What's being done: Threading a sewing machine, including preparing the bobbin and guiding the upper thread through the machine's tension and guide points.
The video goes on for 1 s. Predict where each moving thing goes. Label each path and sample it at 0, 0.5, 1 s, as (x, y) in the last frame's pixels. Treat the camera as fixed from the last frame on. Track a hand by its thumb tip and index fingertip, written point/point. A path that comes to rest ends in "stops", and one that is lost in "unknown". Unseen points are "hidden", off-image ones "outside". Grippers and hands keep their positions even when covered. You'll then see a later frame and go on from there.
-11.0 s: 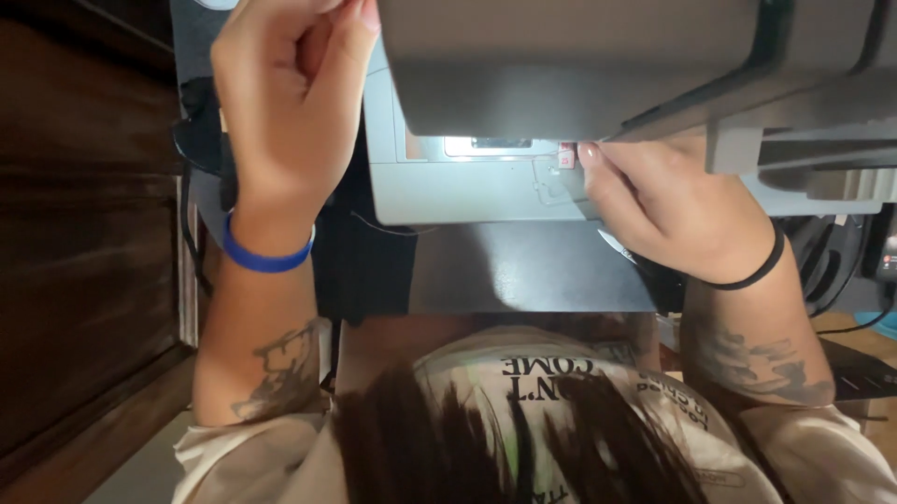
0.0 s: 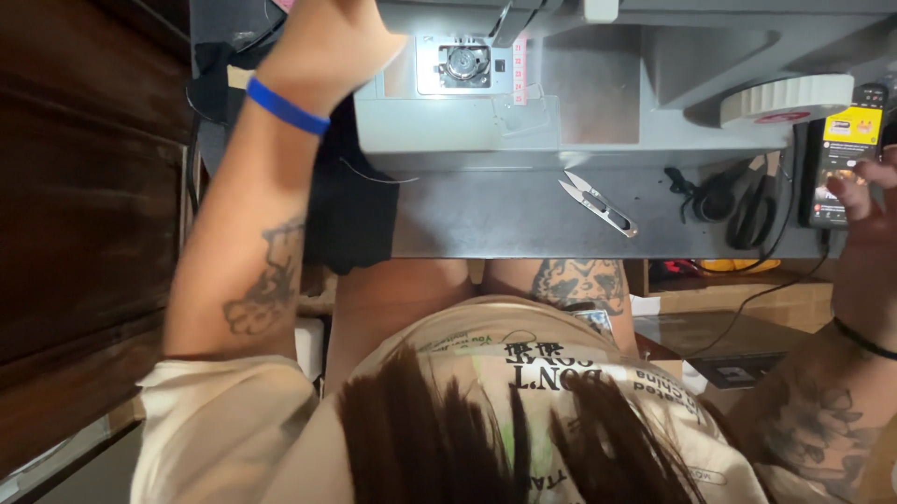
left hand: (372, 45)/(366, 15) outside unknown
right hand: outside (826, 235)/(827, 204) (608, 275)/(602, 262)

